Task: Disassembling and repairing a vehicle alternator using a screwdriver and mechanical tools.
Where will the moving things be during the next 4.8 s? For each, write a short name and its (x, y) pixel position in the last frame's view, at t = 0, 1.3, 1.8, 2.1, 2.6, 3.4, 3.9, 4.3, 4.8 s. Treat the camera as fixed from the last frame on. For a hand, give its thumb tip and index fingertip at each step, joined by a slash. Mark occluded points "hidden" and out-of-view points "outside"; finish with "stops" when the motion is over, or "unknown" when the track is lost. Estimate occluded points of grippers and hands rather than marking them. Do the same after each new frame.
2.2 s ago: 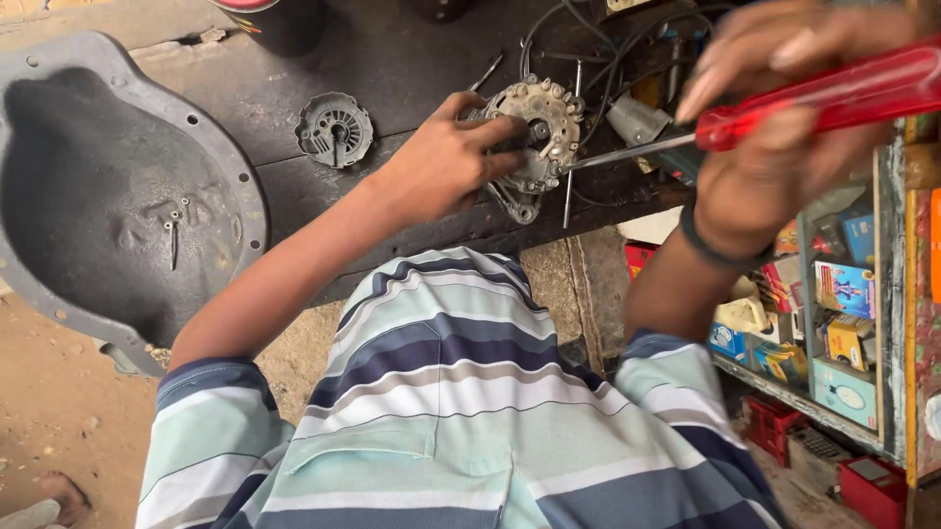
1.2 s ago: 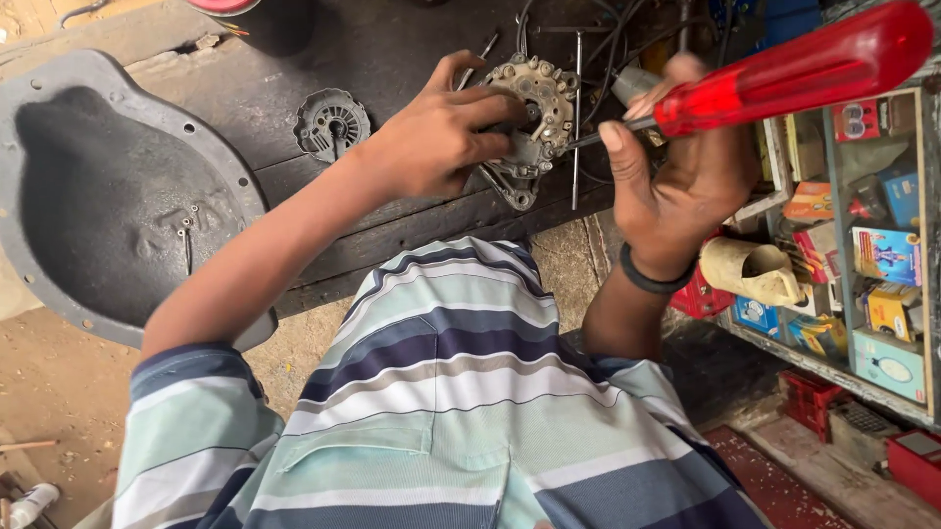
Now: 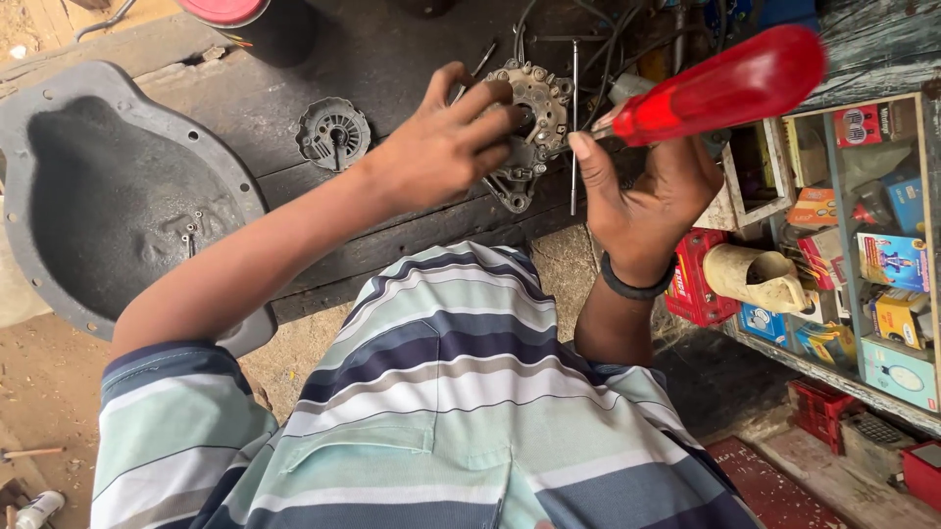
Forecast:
red-handled screwdriver: (647, 118) (668, 115) (644, 113) (663, 109) (652, 95) (645, 111) (663, 116) (651, 103) (634, 111)
left hand: (488, 166)/(501, 146) (480, 165)/(509, 154) (487, 176)/(509, 149) (486, 163)/(504, 147) (485, 160)/(512, 150) (461, 155)/(509, 148) (480, 156)/(504, 145) stops
right hand: (575, 133)/(614, 112) (574, 127)/(608, 116) (569, 126)/(604, 116) (587, 123)/(607, 100) (574, 125)/(607, 94) (571, 128)/(615, 100) (570, 123)/(604, 113) (573, 124)/(613, 98) (570, 126)/(607, 112)

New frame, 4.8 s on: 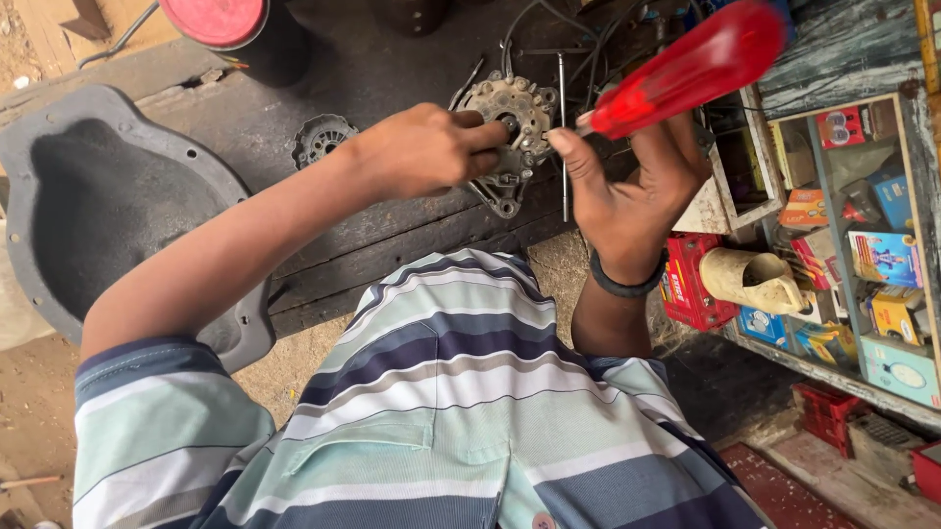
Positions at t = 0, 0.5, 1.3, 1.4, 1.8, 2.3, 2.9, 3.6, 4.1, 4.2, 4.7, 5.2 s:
red-handled screwdriver: (620, 112) (640, 96) (636, 101) (630, 101) (600, 94) (614, 106) (620, 105) (628, 109) (627, 89) (631, 82) (641, 118) (729, 150)
left hand: (476, 169)/(494, 156) (466, 163)/(498, 156) (474, 156)/(492, 140) (472, 164)/(483, 151) (546, 170)/(550, 146) (542, 163)/(560, 152) (539, 173)/(524, 145) (542, 176)/(549, 132) (539, 167)/(549, 129) (542, 166)/(551, 138) (485, 174)/(520, 163) (513, 147)/(527, 139)
right hand: (561, 128)/(595, 113) (576, 119)/(607, 102) (574, 120)/(603, 105) (571, 118)/(600, 101) (560, 127)/(571, 93) (549, 126)/(566, 96) (548, 126)/(572, 94) (529, 137)/(566, 108) (540, 123)/(574, 106) (543, 118)/(579, 102) (549, 140)/(583, 135) (606, 139)/(631, 130)

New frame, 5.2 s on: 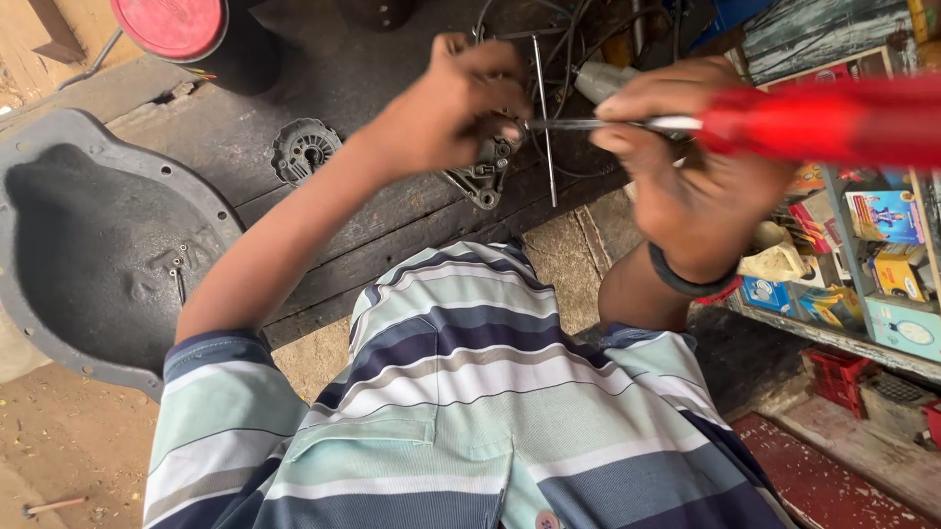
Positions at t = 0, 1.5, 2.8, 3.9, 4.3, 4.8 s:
red-handled screwdriver: (728, 123) (719, 142) (751, 164) (754, 185) (748, 184) (697, 170)
left hand: (504, 133)/(518, 124) (482, 146)/(478, 135) (476, 138)/(462, 134) (460, 147)/(446, 144) (454, 143)/(445, 145) (475, 161)/(472, 138)
right hand: (599, 119)/(625, 108) (615, 139)/(628, 131) (650, 166)/(657, 152) (649, 186)/(655, 166) (652, 186)/(650, 167) (589, 157)/(613, 142)

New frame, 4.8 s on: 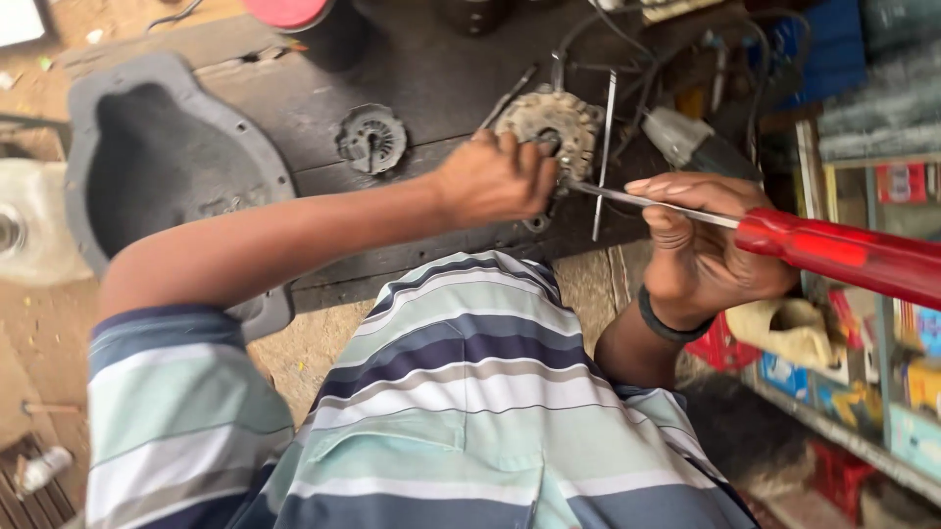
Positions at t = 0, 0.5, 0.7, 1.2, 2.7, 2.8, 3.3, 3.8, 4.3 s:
red-handled screwdriver: (762, 232) (621, 181) (541, 174) (513, 122) (593, 197) (590, 200) (305, 230) (290, 150) (508, 182)
small black brush holder: (536, 138) (536, 138) (524, 147) (514, 154) (516, 150) (489, 157) (273, 233) hidden hidden
left hand: (524, 173)/(527, 151) (497, 141)/(499, 132) (498, 175)/(511, 151) (505, 181)/(515, 159) (526, 179)/(510, 149) (513, 183)/(493, 150) (238, 195)/(253, 214) (246, 221)/(243, 224) (412, 193)/(407, 188)
right hand: (655, 197)/(681, 186) (573, 161)/(608, 143) (551, 163)/(610, 143) (509, 130)/(530, 108) (569, 164)/(574, 147) (566, 166)/(589, 145) (441, 210)/(442, 191) (344, 193)/(348, 180) (513, 217)/(524, 210)

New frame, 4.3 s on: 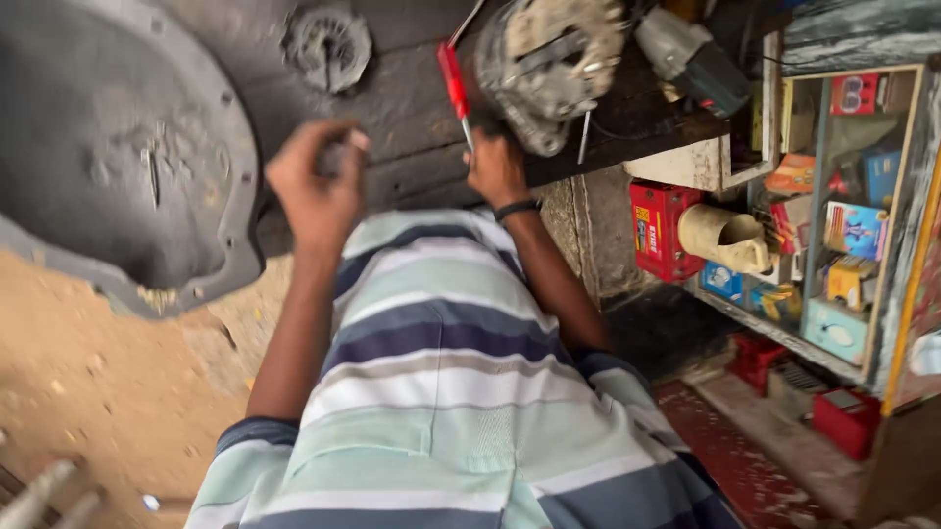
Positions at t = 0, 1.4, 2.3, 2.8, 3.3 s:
red-handled screwdriver: (463, 115) hidden (359, 113) stops
alternator body: (551, 59) (427, 86) (441, 89) (438, 93) (455, 79)
left hand: (355, 138)/(348, 132) (463, 132)/(405, 60) (477, 137)/(410, 83) (471, 142)/(410, 79) (478, 152)/(425, 77)
right hand: (463, 152)/(474, 142) (465, 183)/(467, 166) (481, 151)/(479, 142) (524, 93)/(538, 95) outside

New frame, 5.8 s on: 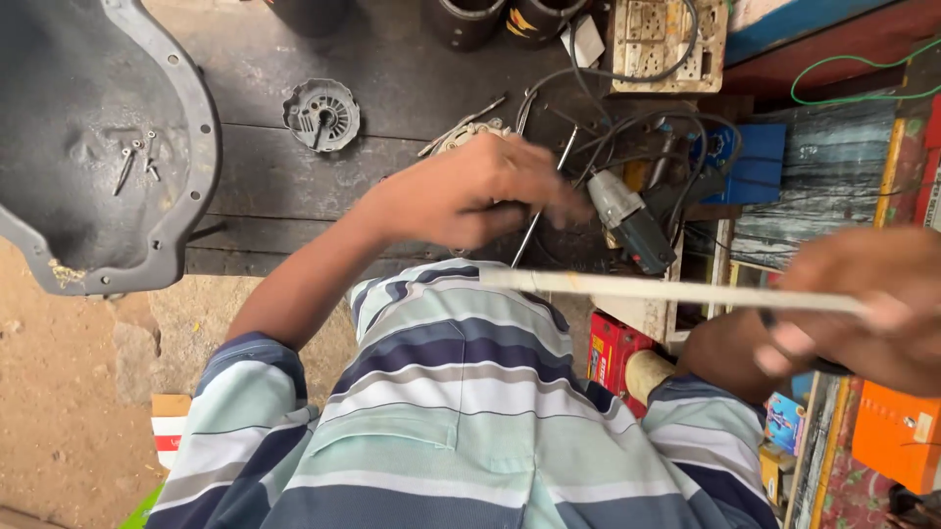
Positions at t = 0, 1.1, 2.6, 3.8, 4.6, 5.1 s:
alternator body: (473, 147) (474, 205) (464, 219) (500, 197) (492, 186) (495, 175)
large dark T-handle socket wrench: hidden (628, 142) (599, 207) (659, 135) (654, 170) (651, 116)
left hand: (524, 211)/(591, 179) (506, 192)/(525, 175) (501, 205)/(500, 112) (529, 181)/(537, 171) (534, 187)/(534, 172) (516, 176)/(531, 123)

